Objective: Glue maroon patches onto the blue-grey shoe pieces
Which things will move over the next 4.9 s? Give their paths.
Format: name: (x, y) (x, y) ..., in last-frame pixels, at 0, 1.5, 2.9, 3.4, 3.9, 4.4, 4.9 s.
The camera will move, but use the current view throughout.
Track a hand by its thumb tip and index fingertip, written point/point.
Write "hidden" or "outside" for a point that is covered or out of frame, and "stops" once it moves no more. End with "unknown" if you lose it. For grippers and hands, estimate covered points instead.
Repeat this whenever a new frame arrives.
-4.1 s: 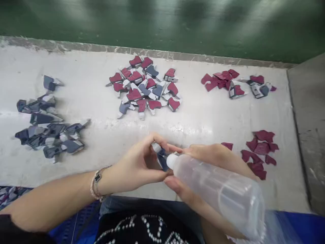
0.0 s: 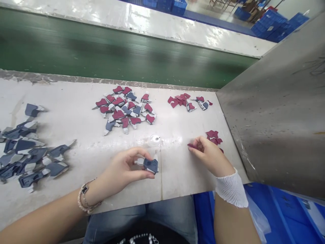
blue-grey shoe piece: (149, 165) (148, 164) (148, 173) (149, 174) (149, 166) (148, 169) (149, 166)
maroon patch: (192, 146) (152, 166) (150, 177) (151, 179) (151, 169) hidden hidden
left hand: (155, 174)/(152, 162) (152, 173)/(148, 165) (152, 185)/(150, 176) (154, 184)/(152, 178) (152, 176)/(150, 165) (153, 175)/(144, 172) (153, 173)/(151, 168)
right hand: (189, 147)/(191, 147) (154, 164)/(158, 168) (158, 172)/(153, 175) (159, 173)/(157, 180) (156, 172)/(148, 161) (160, 174)/(144, 161) (159, 172)/(143, 159)

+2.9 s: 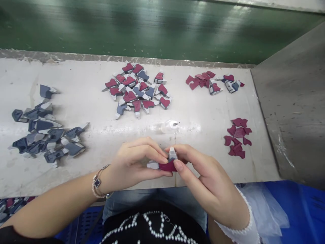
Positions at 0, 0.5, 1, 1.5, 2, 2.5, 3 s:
blue-grey shoe piece: (165, 161) (165, 163) (165, 154) (164, 157) (164, 154) (163, 157) (138, 97)
maroon patch: (168, 166) (168, 169) (167, 157) hidden hidden hidden (138, 96)
left hand: (169, 175)/(168, 165) (172, 174)/(170, 168) (168, 165)/(166, 153) (169, 164)/(159, 159) (169, 161)/(167, 156) (170, 165)/(169, 160) (146, 103)/(135, 112)
right hand: (176, 162)/(170, 165) (177, 162)/(175, 170) (174, 162)/(165, 148) (177, 163)/(160, 149) (176, 161)/(158, 146) (170, 159)/(156, 152) (196, 134)/(208, 150)

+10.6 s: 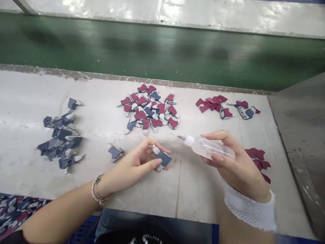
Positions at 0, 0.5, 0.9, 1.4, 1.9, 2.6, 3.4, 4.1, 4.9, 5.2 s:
clear plastic glue bottle: (209, 148) (230, 169) (204, 163) (212, 168) (211, 186) (201, 191) (198, 194) (202, 193) (204, 196) (209, 188)
blue-grey shoe piece: (162, 158) (164, 166) (153, 172) (151, 170) (161, 175) (162, 177) (162, 175) (162, 175) (161, 171) (161, 172)
left hand: (161, 158)/(163, 150) (167, 188)/(165, 161) (164, 169)/(155, 168) (158, 156)/(152, 164) (167, 187)/(159, 171) (169, 190)/(163, 174) (168, 186)/(163, 172) (167, 184)/(162, 171) (163, 179)/(160, 168) (167, 183)/(160, 169)
right hand: (206, 153)/(203, 142) (237, 173)/(225, 174) (196, 176)/(189, 152) (202, 185)/(190, 158) (186, 195)/(193, 172) (179, 188)/(186, 180) (173, 188)/(189, 188) (175, 190)/(187, 182) (176, 195)/(193, 193) (180, 183)/(193, 181)

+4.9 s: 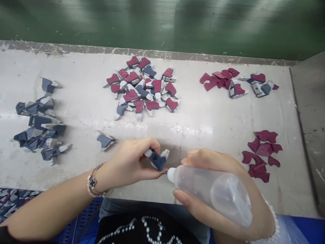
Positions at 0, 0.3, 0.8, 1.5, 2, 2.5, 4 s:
clear plastic glue bottle: (211, 190) (218, 181) (215, 181) (236, 136) (193, 134) (186, 132) (186, 132)
blue-grey shoe piece: (158, 159) (158, 160) (158, 162) (150, 151) (151, 158) (150, 158) (157, 164)
left hand: (160, 167)/(157, 156) (164, 172)/(156, 157) (167, 174)/(157, 158) (160, 163)/(147, 147) (163, 176)/(149, 153) (163, 175)/(149, 151) (165, 178)/(157, 159)
right hand: (175, 189)/(196, 188) (180, 175)/(196, 172) (177, 177)/(193, 171) (232, 137)/(222, 123) (180, 142)/(194, 125) unknown

